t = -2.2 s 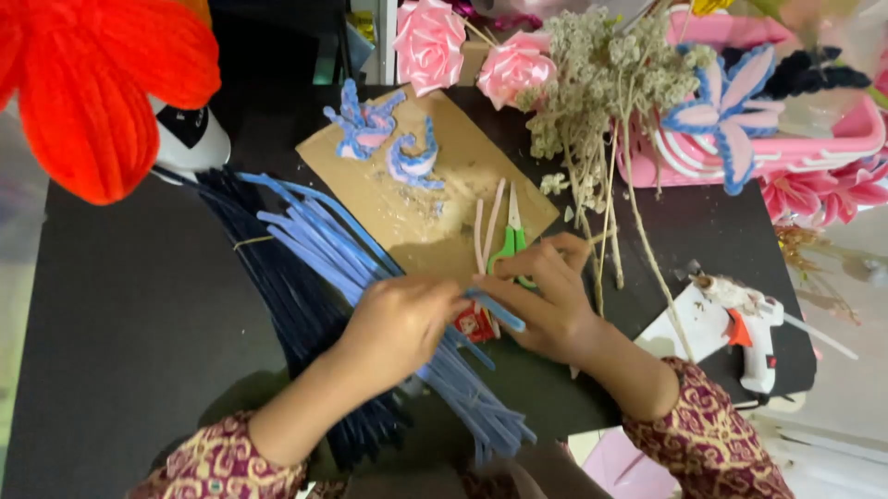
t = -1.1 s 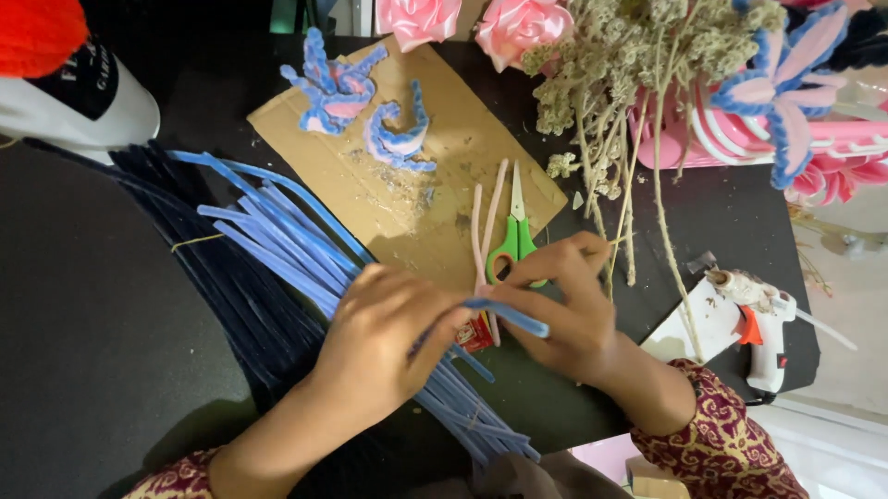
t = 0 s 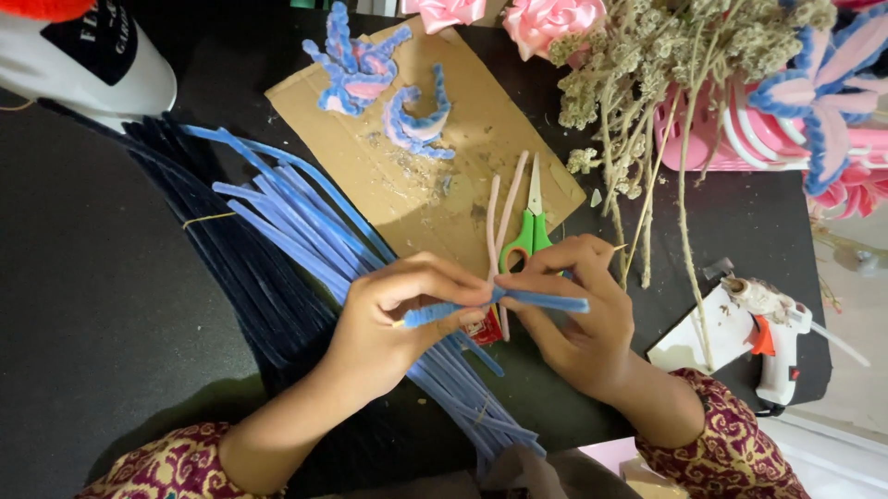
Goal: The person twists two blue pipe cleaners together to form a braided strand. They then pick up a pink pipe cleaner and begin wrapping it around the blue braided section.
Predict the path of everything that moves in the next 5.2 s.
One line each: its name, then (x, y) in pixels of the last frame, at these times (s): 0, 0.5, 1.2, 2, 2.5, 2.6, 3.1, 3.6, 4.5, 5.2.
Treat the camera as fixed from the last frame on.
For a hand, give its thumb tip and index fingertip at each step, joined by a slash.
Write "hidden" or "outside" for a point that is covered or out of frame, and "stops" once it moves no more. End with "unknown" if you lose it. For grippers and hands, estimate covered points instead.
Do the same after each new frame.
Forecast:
blue pipe cleaner: (488, 295) (477, 295) (473, 297) (483, 304) (495, 360) (493, 365) (496, 313) (491, 299) stops
thin wooden skewer: (511, 287) (508, 284) (512, 289) (519, 294) (540, 337) (537, 340) (547, 281) (518, 287) (507, 303) (511, 309)
left hand: (479, 319)/(483, 303) (481, 311)/(479, 304) (491, 309)/(494, 309) (488, 327)/(495, 325) (458, 344)/(488, 413) (471, 370)/(481, 418) (485, 334)/(486, 342) (476, 303)/(470, 292) (456, 295)/(467, 295) (457, 305)/(476, 274)
right hand: (506, 296)/(501, 277) (501, 298)/(492, 277) (511, 300)/(497, 291) (514, 303)/(509, 293) (521, 332)/(526, 328) (517, 331)/(524, 335) (514, 305)/(512, 290) (507, 297)/(508, 288) (505, 312)/(505, 292) (504, 317)/(503, 310)

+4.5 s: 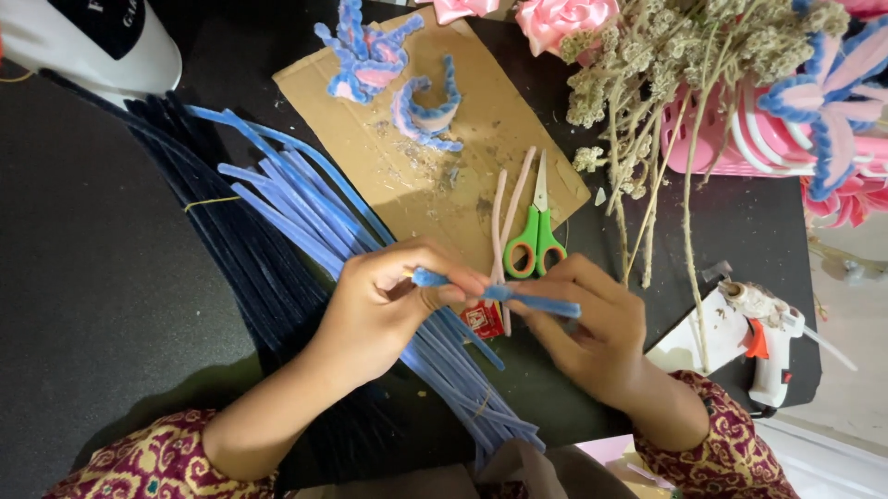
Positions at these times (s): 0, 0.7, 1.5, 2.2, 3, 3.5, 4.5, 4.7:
blue pipe cleaner: (494, 292) (496, 289) (460, 314) (474, 320) (463, 313) (462, 299) (471, 317) (471, 314)
thin wooden skewer: (516, 297) (520, 303) (501, 347) (498, 335) (496, 329) (494, 310) (503, 329) (503, 328)
left hand: (466, 287)/(478, 287) (468, 296)/(486, 266) (485, 322)/(498, 326) (484, 313)/(490, 326) (482, 317)/(489, 321) (486, 307)/(480, 316) (490, 312)/(491, 329) (493, 321)/(490, 335)
right hand: (513, 305)/(514, 286) (513, 310)/(511, 304) (500, 342)/(517, 348) (499, 344)/(513, 351) (504, 332)/(516, 343) (499, 323)/(500, 311) (494, 329)/(496, 320) (500, 331)/(505, 331)

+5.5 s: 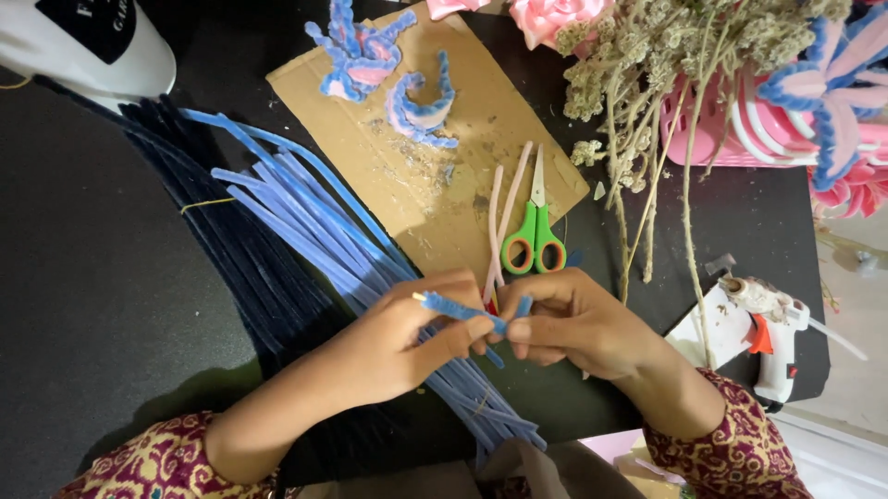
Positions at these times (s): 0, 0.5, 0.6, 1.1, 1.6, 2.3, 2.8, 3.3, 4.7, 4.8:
blue pipe cleaner: (469, 313) (452, 287) (458, 296) (463, 295) (463, 303) (469, 319) (455, 299) (448, 300) (451, 299) (443, 292)
thin wooden skewer: (505, 327) (499, 301) (497, 309) (503, 303) (502, 310) (505, 323) (509, 305) (502, 304) stops
left hand: (490, 314)/(481, 342) (473, 291)/(474, 312) (475, 301)/(476, 320) (482, 307)/(480, 321) (480, 304)/(478, 327) (484, 305)/(480, 333) (478, 295)/(471, 319) (485, 298)/(478, 321) (483, 312)/(479, 316) (480, 304)/(477, 318)
right hand: (503, 326)/(492, 332) (496, 306)/(492, 290) (489, 320)/(489, 306) (502, 318)/(502, 303) (492, 318)/(490, 304) (495, 330)/(490, 319) (492, 310)/(483, 304) (491, 308)/(487, 296) (496, 318)/(490, 301) (491, 316)/(487, 295)

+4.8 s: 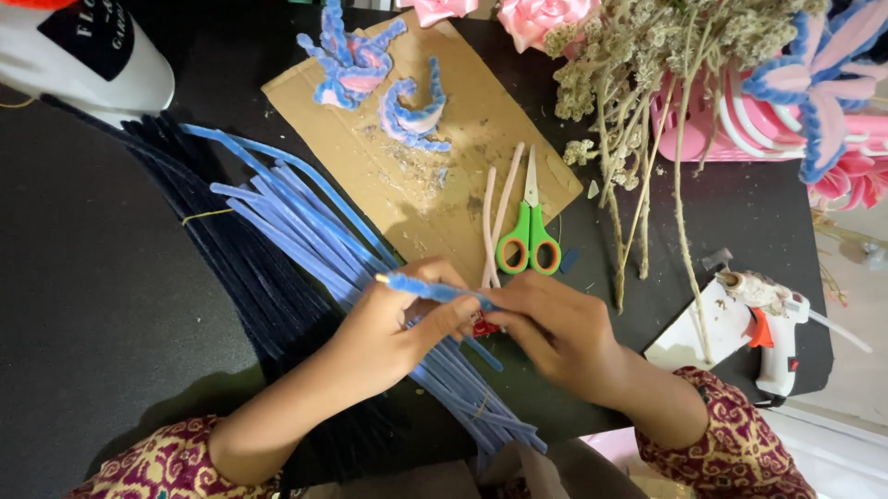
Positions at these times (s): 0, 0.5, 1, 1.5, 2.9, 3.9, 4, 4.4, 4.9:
blue pipe cleaner: (438, 292) (440, 302) (438, 286) (448, 284) (438, 289) (441, 286) (439, 278) (435, 270) (423, 266)
left hand: (474, 304)/(472, 317) (476, 310)/(478, 322) (467, 297)/(472, 303) (470, 300)/(477, 285) (467, 295)/(482, 296) (450, 275)/(474, 290) (437, 268)/(458, 274) (468, 297)/(473, 270) (465, 293)/(477, 282)
right hand: (487, 315)/(481, 295) (501, 317)/(487, 318) (489, 307)/(484, 300) (499, 307)/(497, 306) (493, 316)/(495, 320) (497, 308)/(487, 305) (504, 302)/(484, 298) (494, 302)/(478, 288) (486, 317)/(477, 326)

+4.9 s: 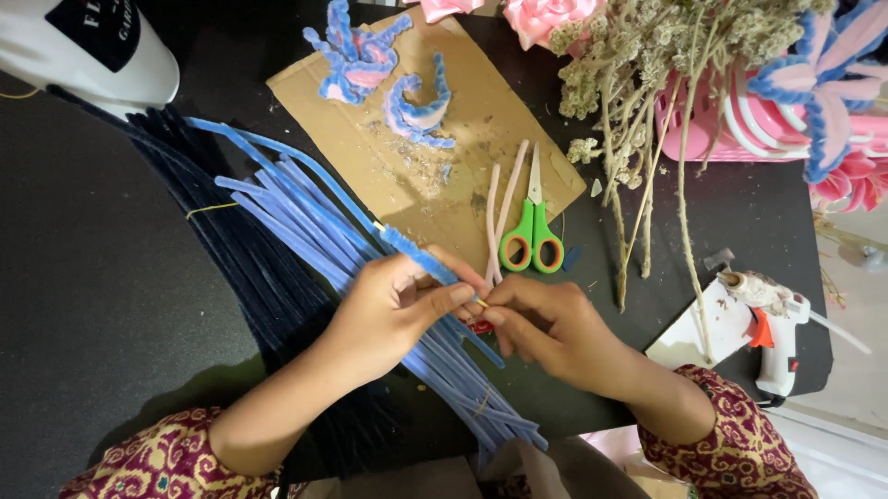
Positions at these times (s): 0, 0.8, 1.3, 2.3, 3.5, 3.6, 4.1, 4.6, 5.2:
blue pipe cleaner: (427, 262) (418, 266) (301, 175) (408, 241) (487, 296) (489, 298) (485, 305) (484, 307) (466, 308)
thin wooden skewer: (483, 304) (486, 316) (477, 321) (581, 233) (569, 231) stops
left hand: (470, 289)/(481, 278) (468, 287)/(476, 291) (343, 194)/(357, 186) (406, 235)/(411, 221) (477, 301)/(498, 273) (475, 301)/(501, 278) (484, 313)/(495, 308) (477, 309)/(490, 303) (470, 314)/(480, 305)
right hand: (490, 313)/(481, 323) (502, 325)/(480, 342) (500, 343)/(494, 364) (578, 224)/(586, 184) (518, 309)/(504, 289) (516, 308)/(504, 291) (506, 313)/(499, 289) (491, 313)/(485, 287) (488, 322)/(483, 295)

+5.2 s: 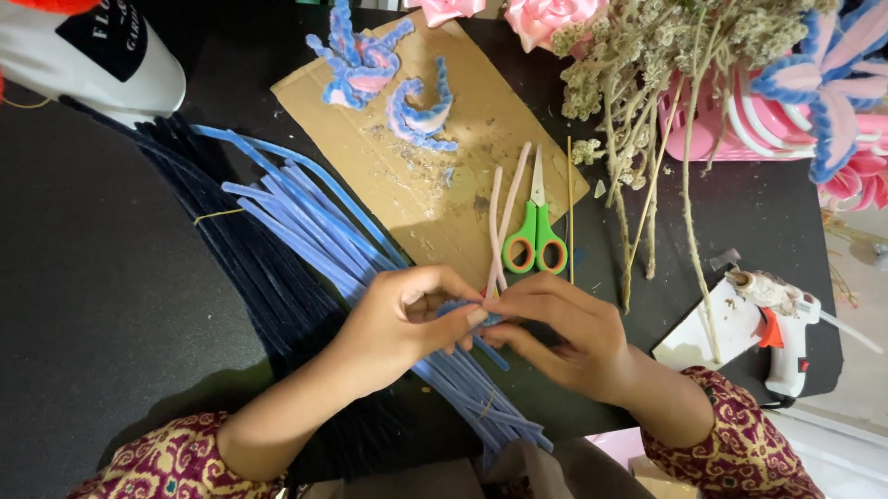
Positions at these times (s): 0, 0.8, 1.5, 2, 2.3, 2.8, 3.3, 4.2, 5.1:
blue pipe cleaner: (469, 312) (480, 304) (491, 299) (491, 310) (493, 324) (494, 308) (501, 282) (503, 264) (483, 278)
left hand: (473, 318)/(483, 309) (480, 308)/(490, 269) (476, 302)/(478, 271) (470, 311)/(480, 286) (464, 320)/(473, 307) (421, 312)/(430, 286) (432, 286)/(450, 265) (423, 261)/(434, 223) (412, 260)/(415, 256)
right hand: (490, 326)/(485, 300) (496, 314)/(498, 294) (514, 314)/(516, 298) (515, 322)/(515, 308) (526, 335)/(531, 328) (560, 326)/(565, 312) (571, 287)/(581, 281) (579, 297)/(590, 287) (546, 306)/(551, 302)

